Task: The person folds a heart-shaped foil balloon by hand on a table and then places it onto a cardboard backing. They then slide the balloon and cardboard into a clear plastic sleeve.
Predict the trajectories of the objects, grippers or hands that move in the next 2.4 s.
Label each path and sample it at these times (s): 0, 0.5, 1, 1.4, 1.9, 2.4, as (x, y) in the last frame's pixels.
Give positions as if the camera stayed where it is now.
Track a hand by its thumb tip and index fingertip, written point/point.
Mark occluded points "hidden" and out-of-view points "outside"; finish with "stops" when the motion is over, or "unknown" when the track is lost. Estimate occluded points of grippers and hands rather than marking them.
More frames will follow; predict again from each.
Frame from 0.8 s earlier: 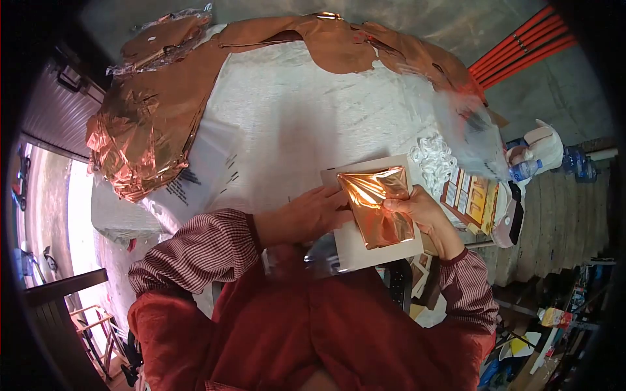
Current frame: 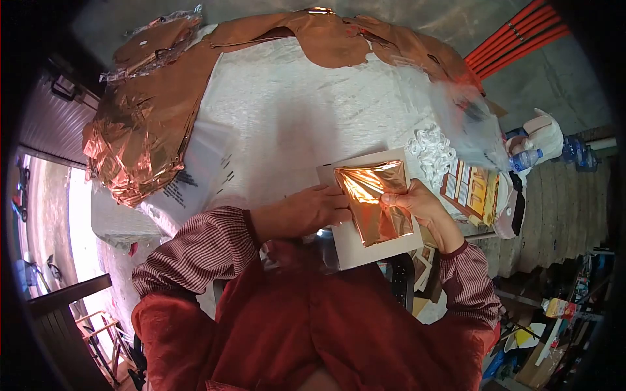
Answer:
folded rose-gold foil balloon: (376, 200) (375, 202) (374, 202) (372, 202) (368, 200) (358, 212)
white cardboard backing: (372, 209) (371, 210) (371, 209) (370, 209) (367, 208) (355, 217)
clear plastic sleeve: (298, 235) (300, 234) (299, 232) (299, 230) (298, 231) (283, 230)
left hand: (337, 226)/(348, 217) (331, 229)/(344, 222) (336, 225)/(343, 217) (333, 224)/(343, 217) (334, 224)/(344, 217) (327, 221)/(336, 183)
right hand: (381, 194)/(381, 199) (380, 196)/(381, 199) (380, 195)/(381, 198) (381, 195)/(381, 194) (380, 195)/(381, 195) (364, 209)/(362, 206)

